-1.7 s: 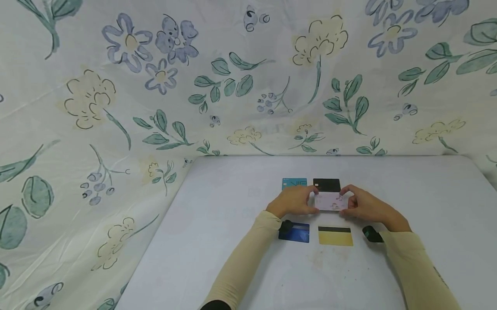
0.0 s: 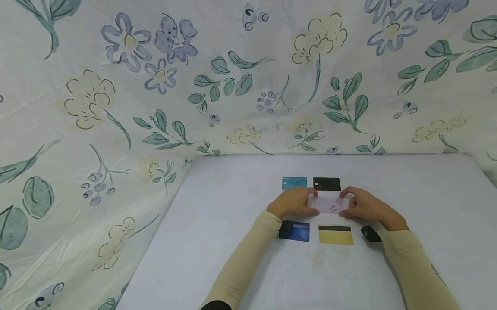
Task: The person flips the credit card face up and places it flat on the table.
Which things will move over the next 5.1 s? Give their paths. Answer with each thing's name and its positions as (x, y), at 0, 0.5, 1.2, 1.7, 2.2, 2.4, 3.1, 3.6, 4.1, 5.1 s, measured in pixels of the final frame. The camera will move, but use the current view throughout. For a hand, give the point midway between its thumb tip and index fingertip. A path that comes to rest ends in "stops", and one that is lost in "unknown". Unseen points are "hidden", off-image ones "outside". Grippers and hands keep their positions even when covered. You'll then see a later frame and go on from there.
left hand: (304, 203) (302, 202) (278, 202) (272, 212) (270, 224) (269, 226) (269, 229) stops
right hand: (324, 205) (324, 205) (313, 199) (303, 207) (291, 222) (290, 226) (291, 233) stops

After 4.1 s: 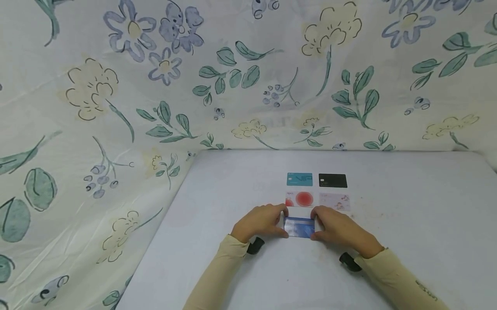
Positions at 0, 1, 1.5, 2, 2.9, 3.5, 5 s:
dark blue card: (299, 227) (298, 228) (299, 226) (302, 222) (302, 221) stops
left hand: (275, 225) (273, 227) (275, 224) (280, 220) (291, 220) stops

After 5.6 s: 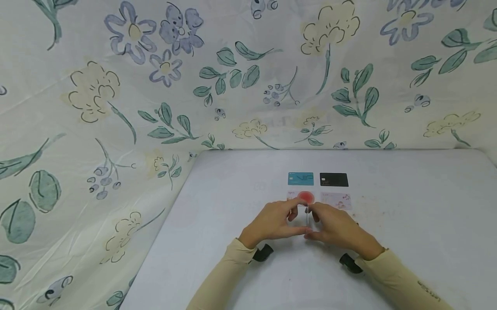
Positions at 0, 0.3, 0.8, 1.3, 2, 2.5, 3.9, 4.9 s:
dark blue card: (308, 215) (306, 216) (304, 214) (302, 215) (302, 219) (302, 222) (300, 225) (302, 231)
left hand: (296, 218) (293, 216) (286, 210) (280, 211) (278, 217) (276, 221) (275, 223) (284, 216)
right hand: (292, 223) (293, 222) (295, 221) (296, 220) (297, 222) (297, 224) (296, 226) (304, 216)

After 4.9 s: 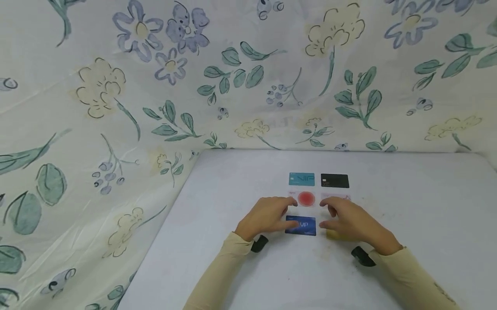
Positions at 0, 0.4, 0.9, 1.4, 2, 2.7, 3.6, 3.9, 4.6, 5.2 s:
gold card: (333, 233) (333, 233) (333, 233) (333, 233) (341, 230) (343, 229) (342, 228) (340, 226) (340, 226) (343, 227)
left hand: (285, 215) (299, 209) (313, 215) (315, 220) (314, 227) (315, 227) (313, 228) (315, 228) stops
right hand: (305, 216) (319, 212) (330, 217) (334, 227) stops

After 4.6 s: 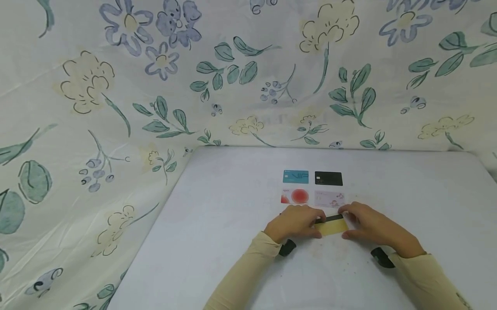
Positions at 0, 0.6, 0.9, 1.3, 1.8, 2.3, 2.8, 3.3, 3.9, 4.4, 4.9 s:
gold card: (332, 225) (334, 226) (334, 227) (334, 226) (336, 221) (335, 219) (334, 219) (333, 219) (333, 218) stops
left hand: (309, 228) (310, 225) (310, 225) (309, 225) (314, 220) (319, 219) (325, 218) (324, 217) (324, 215) (324, 215) (318, 209)
right hand: (326, 226) (329, 227) (329, 228) (329, 226) (328, 222) (326, 219) (323, 218) (320, 217) (321, 220) (316, 224) (319, 219)

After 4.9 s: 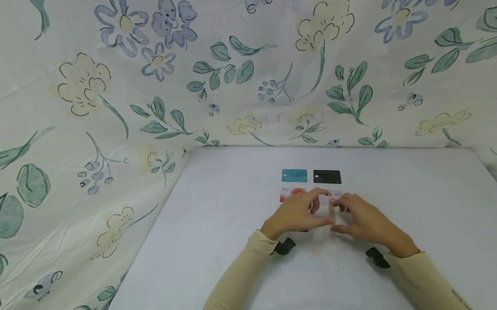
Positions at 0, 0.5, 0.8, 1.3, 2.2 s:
gold card: (332, 213) (331, 210) (331, 211) (330, 216) (331, 223)
left hand: (317, 207) (311, 205) (308, 207) (305, 213) (306, 221)
right hand: (318, 217) (322, 217) (324, 218) (325, 221) (327, 226)

